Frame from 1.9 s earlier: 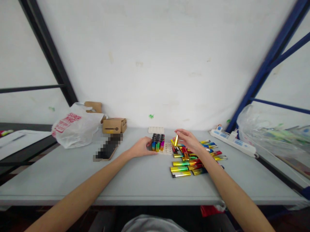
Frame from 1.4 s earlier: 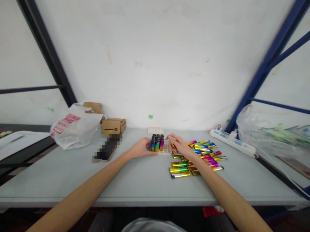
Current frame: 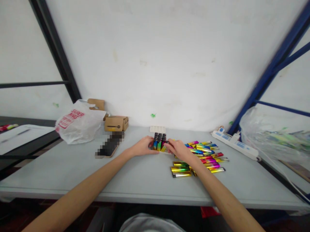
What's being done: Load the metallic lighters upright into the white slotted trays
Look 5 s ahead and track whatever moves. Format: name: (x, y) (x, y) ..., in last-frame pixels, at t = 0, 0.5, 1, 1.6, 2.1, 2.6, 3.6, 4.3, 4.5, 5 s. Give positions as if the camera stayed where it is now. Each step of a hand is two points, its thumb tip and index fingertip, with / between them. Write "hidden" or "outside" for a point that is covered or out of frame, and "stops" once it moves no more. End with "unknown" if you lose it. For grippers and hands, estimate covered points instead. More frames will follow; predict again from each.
blue-gold metallic lighter: hidden hidden (184, 143) (184, 137) (179, 137) (180, 140) (172, 142) (170, 142) (169, 141) (168, 140)
right hand: (164, 145)/(166, 148) (171, 141)/(172, 145) (180, 145)/(180, 146) (179, 135)/(180, 137) (176, 134)/(174, 138) (174, 134)/(181, 143) (170, 138)/(171, 144) (167, 141)/(168, 143) stops

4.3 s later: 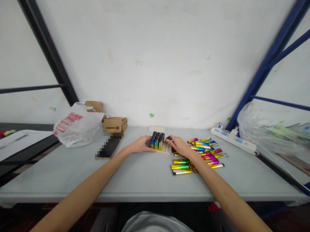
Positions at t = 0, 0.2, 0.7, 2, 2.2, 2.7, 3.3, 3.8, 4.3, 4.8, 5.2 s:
silver-gold metallic lighter: hidden hidden hidden (179, 139) (182, 134) (179, 133) (178, 134) (177, 138) (170, 139) (167, 140) (166, 140)
right hand: (166, 140)/(167, 142) (165, 139)/(167, 141) (165, 139)/(166, 140) (174, 145)/(178, 138) (176, 136)/(181, 134) (179, 130)/(180, 130) (178, 128)/(175, 136) (176, 131)/(179, 140) (170, 135)/(170, 137) (167, 138)/(166, 137) (168, 139)/(167, 137)

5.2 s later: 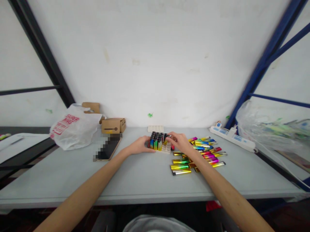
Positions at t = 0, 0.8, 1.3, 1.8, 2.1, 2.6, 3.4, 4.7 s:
red-gold metallic lighter: (172, 146) (172, 146) (177, 143) (176, 140) (176, 134) (177, 135) (180, 136) (168, 138)
right hand: (166, 138)/(166, 137) (169, 139)/(169, 139) (176, 140)/(174, 135) (175, 142)/(175, 138) (174, 133)/(172, 131) (174, 130)/(175, 138) (179, 131)/(182, 139) (169, 136)/(170, 136)

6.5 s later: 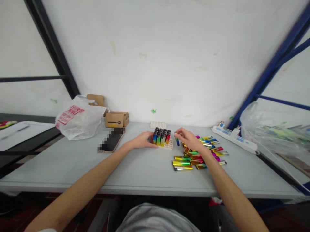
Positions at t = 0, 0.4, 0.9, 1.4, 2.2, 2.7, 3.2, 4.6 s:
blue-gold metallic lighter: (177, 140) (176, 137) (178, 134) (179, 134) (178, 131) (168, 140) stops
green-gold metallic lighter: (183, 158) (183, 158) (183, 158) (183, 158) (183, 158) (183, 158) (183, 158) (174, 139)
right hand: (175, 135)/(176, 136) (174, 131)/(171, 136) (174, 130)/(176, 137) (180, 126)/(178, 139) (176, 128)/(174, 131) (168, 139)/(169, 138) (166, 141)/(170, 142) (176, 133)/(178, 134)

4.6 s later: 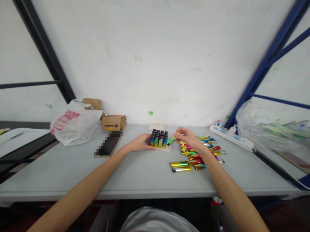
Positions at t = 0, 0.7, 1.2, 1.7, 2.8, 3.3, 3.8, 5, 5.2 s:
green-gold metallic lighter: (172, 140) (175, 135) (178, 134) (179, 134) (165, 143) (164, 143) stops
red-gold metallic lighter: hidden hidden hidden hidden hidden hidden (183, 143) (181, 138) (178, 138)
right hand: (174, 135)/(175, 136) (172, 134)/(171, 132) (173, 130)/(179, 138) (173, 131)/(177, 137) (164, 143)/(168, 145) (162, 145)/(167, 147) (173, 139)/(176, 143) (178, 139)/(180, 139) (175, 132)/(177, 137)

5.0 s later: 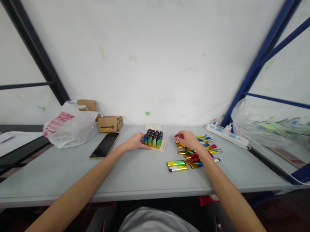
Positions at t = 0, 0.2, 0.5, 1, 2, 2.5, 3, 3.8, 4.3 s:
red-gold metallic lighter: (178, 138) (174, 137) (174, 135) (174, 137) (166, 137) stops
magenta-gold metallic lighter: (188, 137) (188, 137) (188, 137) (188, 137) (188, 137) (188, 137) (186, 136) (180, 131) (180, 130)
right hand: (175, 138)/(177, 138) (171, 132)/(173, 136) (172, 127)/(170, 134) (173, 131)/(175, 139) (166, 136)/(166, 134) (167, 141)/(165, 140) (182, 138)/(184, 137) (181, 131)/(180, 131) (179, 124)/(179, 129)

